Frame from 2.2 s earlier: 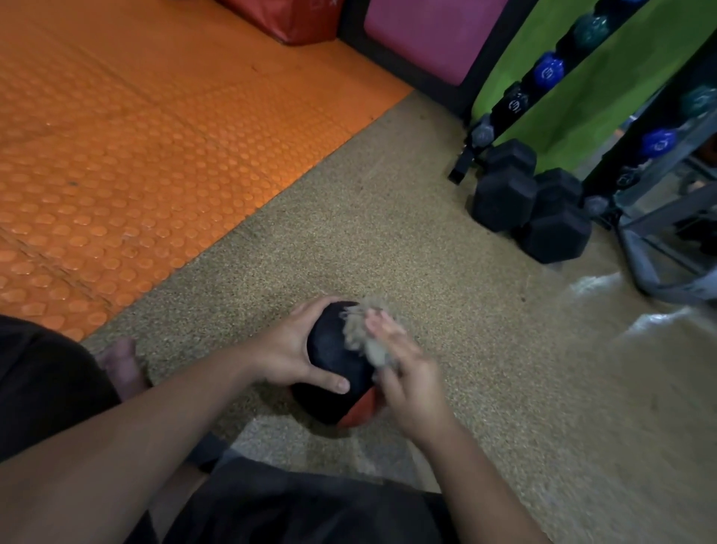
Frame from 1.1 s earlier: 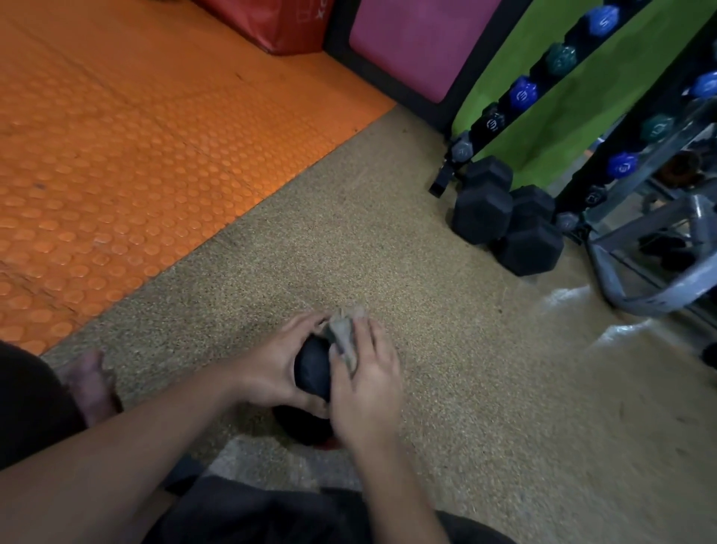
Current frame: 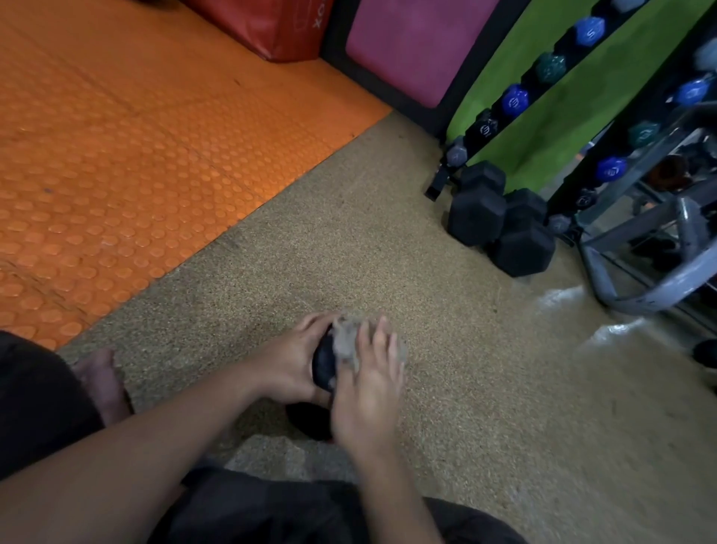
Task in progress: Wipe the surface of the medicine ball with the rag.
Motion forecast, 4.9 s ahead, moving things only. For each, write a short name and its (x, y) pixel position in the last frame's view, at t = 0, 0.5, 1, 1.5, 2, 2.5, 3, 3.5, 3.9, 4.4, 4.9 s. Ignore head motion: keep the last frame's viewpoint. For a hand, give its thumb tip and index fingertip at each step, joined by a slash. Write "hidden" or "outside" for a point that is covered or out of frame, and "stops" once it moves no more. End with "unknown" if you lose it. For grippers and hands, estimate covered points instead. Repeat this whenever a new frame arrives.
black and orange medicine ball: (334, 380) (346, 384) (351, 383) (353, 377) (349, 372) (347, 371) (360, 372) (364, 393) (340, 383) (345, 389) (344, 388)
grey-green rag: (355, 342) (377, 323) (383, 397) (369, 342) (443, 351) (345, 375) (369, 325) (415, 401) (344, 367) (354, 370) (392, 380)
left hand: (342, 406)/(342, 313) (358, 418)/(354, 312) (372, 413)/(357, 313) (336, 425)/(357, 312) (335, 416)/(345, 305) (324, 399)/(338, 303) (350, 408)/(348, 304) (360, 429)/(364, 318) (332, 411)/(338, 314) (355, 419)/(350, 321) (359, 432)/(352, 322)
right hand: (347, 353)/(365, 317) (378, 317)/(369, 302) (386, 405)/(371, 371) (366, 353)/(377, 314) (473, 329)/(455, 319) (337, 428)/(312, 380) (371, 321)/(360, 311) (402, 364)/(382, 373) (336, 400)/(340, 345) (353, 397)/(346, 357) (400, 366)/(387, 368)

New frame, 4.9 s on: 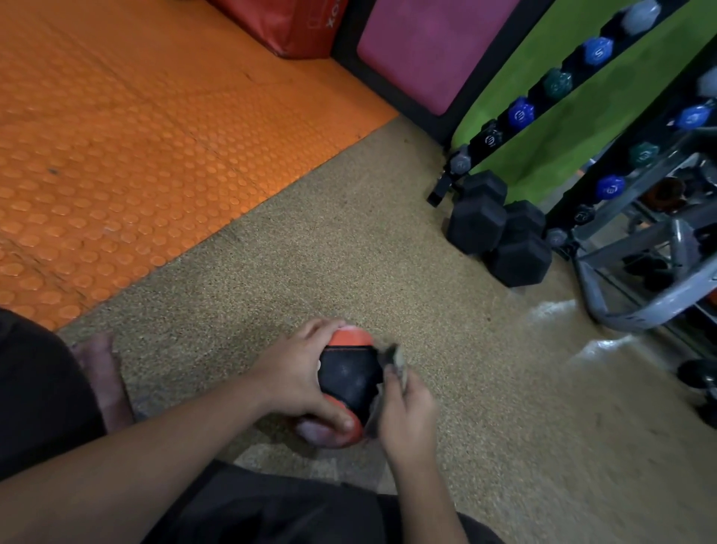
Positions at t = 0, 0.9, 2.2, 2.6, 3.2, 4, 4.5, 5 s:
black and orange medicine ball: (339, 386) (339, 391) (342, 385) (347, 388) (345, 394) (364, 414) (357, 410) (334, 420)
grey-green rag: (387, 380) (395, 388) (339, 368) (346, 363) (380, 367) (419, 411) (374, 379) (399, 406)
left hand: (352, 430)/(350, 322) (344, 440)/(353, 327) (351, 394)/(356, 324) (358, 381)/(359, 324) (354, 428)/(358, 328) (371, 433)/(365, 347) (357, 423)/(356, 347) (347, 396)/(334, 358)
right hand: (395, 368)/(382, 368) (401, 362)/(382, 374) (326, 396)/(324, 359) (330, 383)/(330, 355) (376, 376)/(373, 352) (424, 403)/(415, 383) (364, 405)/(363, 373) (392, 378)/(363, 386)

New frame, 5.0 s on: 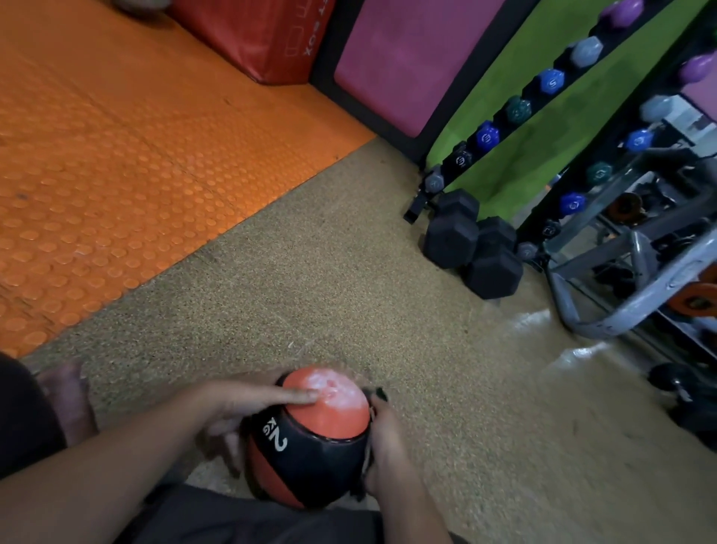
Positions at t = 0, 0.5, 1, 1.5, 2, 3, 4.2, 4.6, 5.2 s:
black and orange medicine ball: (309, 437) (300, 392) (302, 393) (308, 388) (318, 396) (307, 433) stops
grey-green rag: (374, 421) (353, 395) (354, 362) (340, 341) (368, 379) (346, 372) (343, 390) (313, 379) (320, 374)
left hand: (319, 411)/(309, 375) (282, 431)/(293, 328) (295, 437)/(309, 326) (313, 427)/(320, 325) (317, 435)/(333, 329) (320, 473)/(332, 362) (309, 461)/(329, 359) (308, 458)/(325, 367) (310, 461)/(321, 363)
right hand: (367, 392)/(340, 402) (353, 376)/(359, 359) (348, 363)/(341, 353) (336, 337)/(337, 320) (367, 350)/(353, 353) (356, 365)/(346, 357) (352, 375)/(350, 352) (325, 368)/(324, 349) (328, 360)/(326, 347)

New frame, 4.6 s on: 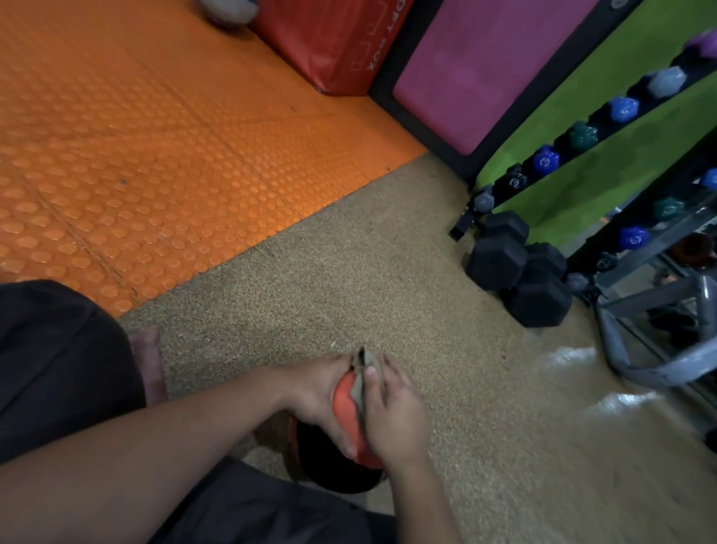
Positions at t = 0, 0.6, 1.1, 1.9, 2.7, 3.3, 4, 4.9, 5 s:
black and orange medicine ball: (345, 428) (347, 428) (345, 425) (349, 432) (350, 432) (351, 436) (355, 424) stops
grey-green rag: (361, 379) (367, 376) (353, 387) (398, 411) (380, 375) (394, 388) (367, 406) (395, 413) (395, 388)
left hand: (350, 454)/(371, 370) (355, 457)/(367, 366) (353, 448)/(367, 368) (352, 458)/(381, 369) (356, 464)/(376, 378) (354, 468)/(380, 367) (350, 435)/(373, 367) (367, 458)/(388, 363) (360, 462)/(381, 356)
right hand: (375, 370)/(372, 353) (378, 363)/(374, 351) (361, 381)/(369, 349) (403, 399)/(411, 380) (393, 366)/(386, 349) (398, 386)/(393, 367) (344, 429)/(355, 383) (401, 393)/(411, 370) (396, 377)/(408, 360)

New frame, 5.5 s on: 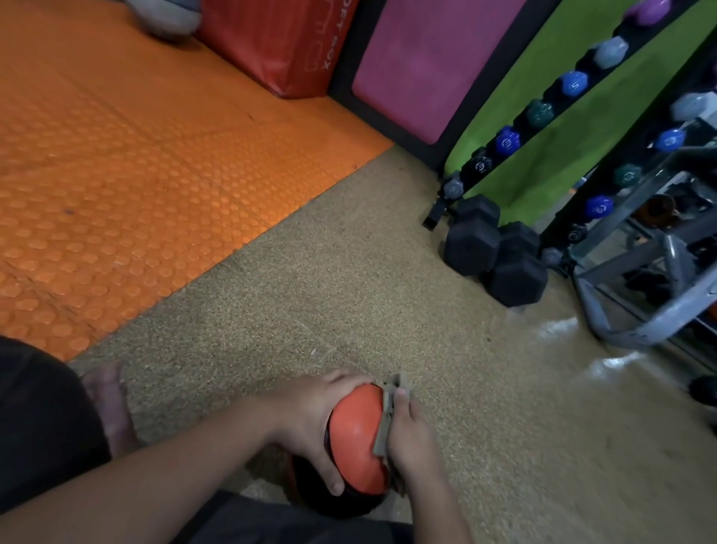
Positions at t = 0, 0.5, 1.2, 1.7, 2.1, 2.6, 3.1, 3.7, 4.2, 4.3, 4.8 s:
black and orange medicine ball: (345, 449) (338, 438) (337, 445) (330, 442) (330, 443) (335, 448) (334, 441) (318, 432) (321, 426) (328, 428) (326, 434)
grey-green rag: (389, 417) (361, 427) (363, 429) (328, 418) (356, 370) (383, 425) (338, 435) (375, 438) (372, 430) (372, 422) (351, 415)
left hand: (339, 490)/(374, 376) (336, 468)/(362, 363) (330, 484)/(368, 372) (299, 480)/(343, 367) (310, 478)/(344, 368) (313, 483)/(354, 371) (306, 479)/(351, 370) (270, 462)/(326, 360) (316, 443)/(324, 357) (318, 458)/(329, 360) (325, 474)/(346, 356)
right hand: (400, 383)/(395, 374) (367, 414)/(380, 379) (372, 419)/(379, 384) (314, 439)/(323, 387) (362, 366)/(358, 359) (394, 394)/(384, 375) (325, 457)/(323, 402) (382, 405)/(355, 420) (383, 398)/(370, 394) (383, 390)/(383, 376) (361, 404)/(370, 371)

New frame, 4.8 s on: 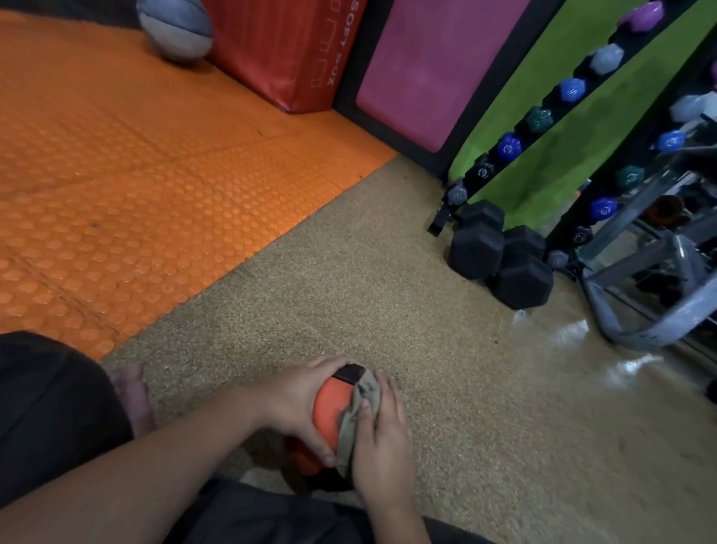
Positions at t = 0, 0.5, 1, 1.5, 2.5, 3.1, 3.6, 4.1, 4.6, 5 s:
black and orange medicine ball: (335, 427) (335, 425) (338, 427) (339, 425) (330, 424) (329, 418) (296, 407) (295, 408) (324, 392) (321, 385)
grey-green rag: (358, 409) (353, 411) (387, 412) (382, 410) (357, 408) (382, 415) (342, 419) (349, 415) (322, 371) (352, 360)
left hand: (334, 463)/(353, 354) (333, 466)/(348, 353) (331, 470)/(351, 356) (334, 466)/(352, 355) (321, 463)/(340, 357) (317, 451)/(333, 350) (249, 434)/(288, 363) (289, 414)/(311, 349) (313, 414)/(335, 336) (317, 422)/(328, 328)
right hand: (367, 398)/(377, 368) (366, 394)/(369, 365) (394, 387)/(377, 389) (389, 378)/(371, 380) (380, 385)/(375, 369) (385, 372)/(358, 389) (361, 395)/(347, 388) (360, 372)/(338, 376) (311, 390)/(323, 349) (356, 354)/(365, 342)

